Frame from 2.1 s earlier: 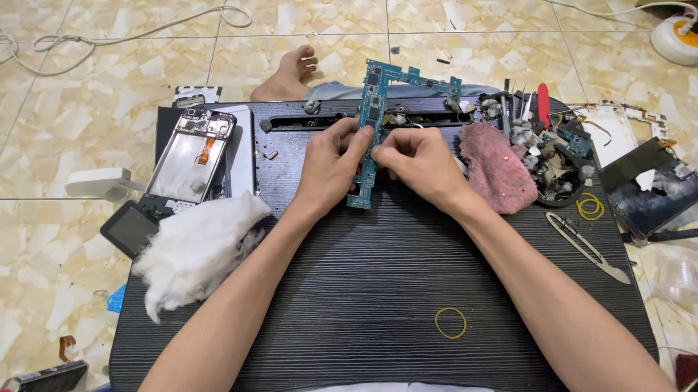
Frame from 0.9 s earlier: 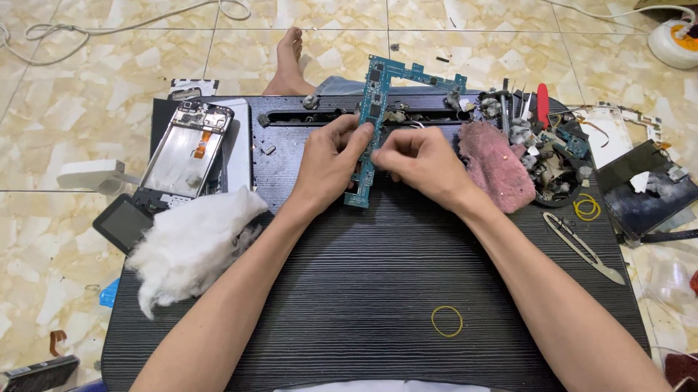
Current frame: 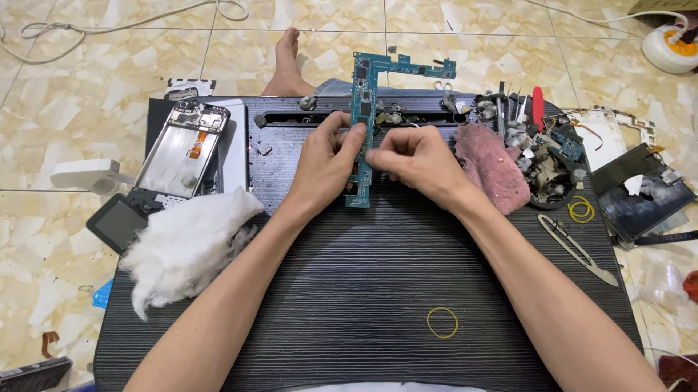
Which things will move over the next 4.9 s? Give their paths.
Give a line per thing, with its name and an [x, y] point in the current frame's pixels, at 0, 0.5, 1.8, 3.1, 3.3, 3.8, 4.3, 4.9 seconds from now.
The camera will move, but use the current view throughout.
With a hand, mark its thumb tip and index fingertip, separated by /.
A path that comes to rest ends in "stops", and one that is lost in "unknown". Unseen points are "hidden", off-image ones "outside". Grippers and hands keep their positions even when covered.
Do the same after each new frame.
teal L-shaped circuit board: [364, 109] [370, 112] [372, 113] [370, 126] [365, 126] stops
small dirty gray cotton wad: [368, 156] [373, 143] [384, 129] [386, 125] [380, 127] [375, 135] [373, 138] [383, 135]
right hand: [370, 158]/[376, 164] [375, 145]/[381, 154] [389, 128]/[384, 138] [390, 125]/[382, 133] [384, 130]/[380, 146] [377, 137]/[377, 155] [378, 138]/[376, 154] [386, 131]/[382, 146]

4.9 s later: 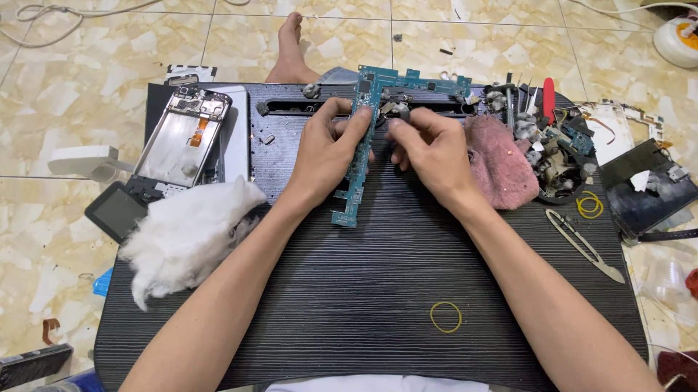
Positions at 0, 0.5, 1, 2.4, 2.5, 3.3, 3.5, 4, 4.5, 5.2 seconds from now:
teal L-shaped circuit board: [368, 119] [365, 119] [366, 117] [366, 123] [366, 121] [376, 78] [383, 125] [382, 135] [381, 132] [398, 120]
small dirty gray cotton wad: [388, 125] [434, 101] [433, 103] [457, 97] [457, 97] [439, 102] [465, 96] [448, 97] [442, 101] [469, 100]
left hand: [367, 109]/[366, 115] [368, 119]/[367, 119] [368, 117]/[365, 119] [381, 128]/[373, 121] [379, 125]/[373, 120] [365, 96]/[371, 82] [384, 131]/[380, 111] [395, 147]/[379, 115] [389, 145]/[374, 122] [386, 142]/[362, 113]
right hand: [392, 122]/[387, 138] [421, 104]/[409, 106] [421, 104]/[406, 108] [446, 97]/[427, 102] [446, 97]/[429, 102] [424, 105]/[410, 104] [456, 94]/[432, 99] [434, 101]/[422, 111] [428, 104]/[420, 113] [457, 100]/[444, 109]

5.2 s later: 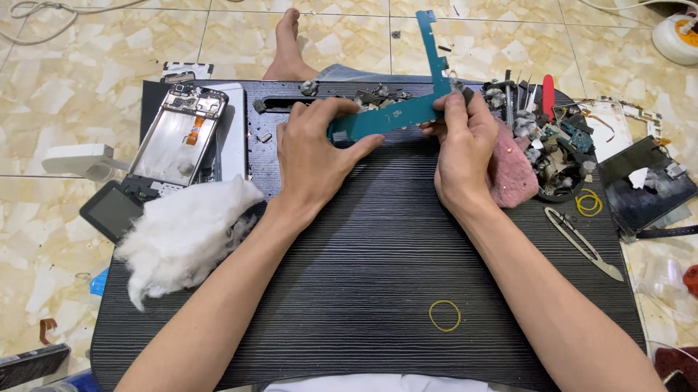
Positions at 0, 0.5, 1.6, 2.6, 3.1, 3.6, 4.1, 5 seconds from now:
teal L-shaped circuit board: [395, 115] [396, 110] [398, 107] [395, 108] [387, 115] [394, 121] [363, 101] [355, 94]
small dirty gray cotton wad: [467, 95] [468, 94] [471, 95] [467, 95] [457, 96] [460, 93] [439, 98] [382, 132]
left hand: [383, 138]/[359, 108] [369, 131]/[317, 98] [361, 124]/[307, 89] [328, 112]/[301, 86] [350, 122]/[328, 106] [369, 131]/[346, 125] [358, 108]/[367, 108] [358, 110]/[356, 106]
right hand: [454, 95]/[442, 105] [456, 94]/[443, 104] [461, 95]/[445, 104] [456, 97]/[440, 106] [442, 98]/[428, 107] [451, 96]/[434, 104] [429, 99]/[409, 99] [384, 130]/[386, 118]

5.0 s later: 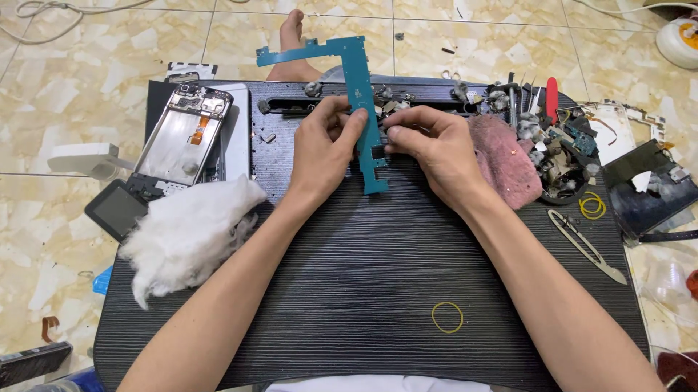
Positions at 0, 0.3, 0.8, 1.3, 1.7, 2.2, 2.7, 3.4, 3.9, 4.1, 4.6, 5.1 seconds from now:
teal L-shaped circuit board: [359, 94] [360, 94] [367, 96] [370, 100] [368, 98] [370, 103] [375, 107] stops
small dirty gray cotton wad: [385, 132] [385, 132] [382, 136] [385, 136] [389, 132] [378, 147] [379, 150] [379, 151] [384, 145] [383, 143] [380, 150] [381, 150]
left hand: [362, 109]/[360, 105] [364, 111]/[361, 105] [364, 109]/[369, 106] [366, 111]/[371, 108] [364, 111]/[370, 107] [363, 112]/[369, 111] [366, 112]/[375, 107] stops
right hand: [387, 129]/[390, 117] [384, 133]/[386, 105] [383, 137]/[394, 114] [386, 135]/[408, 116] [390, 129]/[411, 117] [379, 144]/[396, 130] [379, 148]/[399, 133] [381, 150]/[402, 140] [384, 143]/[404, 137] [384, 143]/[404, 138] [381, 149]/[400, 143] [380, 149]/[399, 144]

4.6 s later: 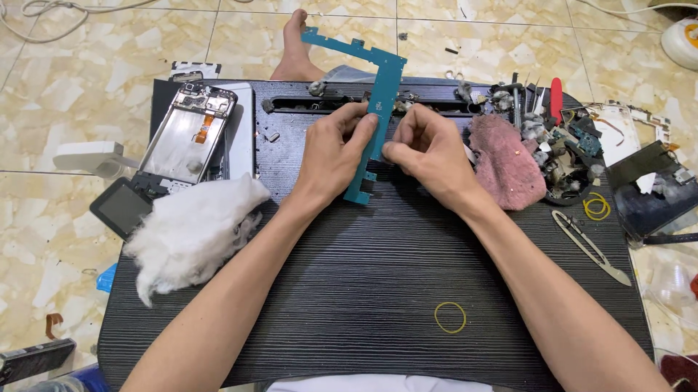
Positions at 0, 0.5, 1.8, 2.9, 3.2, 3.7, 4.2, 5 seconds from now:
small dirty gray cotton wad: [384, 150] [384, 150] [386, 150] [383, 147] [383, 147] [395, 129] [384, 148] [383, 148]
right hand: [385, 149]/[404, 143] [384, 149]/[403, 144] [389, 147]/[406, 140] [384, 145]/[401, 143] [381, 146]/[400, 144] [394, 128]/[411, 130] [382, 147]/[403, 146] [379, 148]/[401, 145]

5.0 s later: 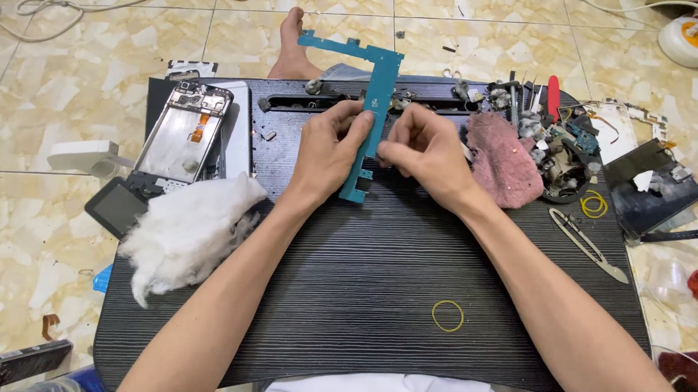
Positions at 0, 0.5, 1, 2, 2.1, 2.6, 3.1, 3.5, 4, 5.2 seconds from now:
teal L-shaped circuit board: [375, 103] [374, 102] [363, 97] [366, 99] [364, 98] [369, 102] [369, 100] [369, 101] [369, 99] [362, 96]
small dirty gray cotton wad: [380, 149] [385, 143] [377, 143] [373, 155] [373, 148] [373, 155] [379, 151] [378, 148] [381, 142] [385, 130]
left hand: [367, 110]/[377, 109] [367, 109]/[377, 108] [359, 108]/[363, 110] [361, 106]/[365, 110] [359, 105]/[365, 107] [363, 110]/[367, 110] [363, 108]/[367, 111] [364, 108]/[369, 109] [363, 108]/[368, 108] [361, 107]/[362, 106]
right hand: [376, 149]/[398, 146] [379, 141]/[402, 142] [379, 142]/[397, 142] [374, 155]/[393, 150] [374, 150]/[392, 146] [374, 155]/[395, 150] [377, 152]/[396, 144] [379, 149]/[401, 143] [382, 142]/[404, 139] [385, 130]/[409, 129]

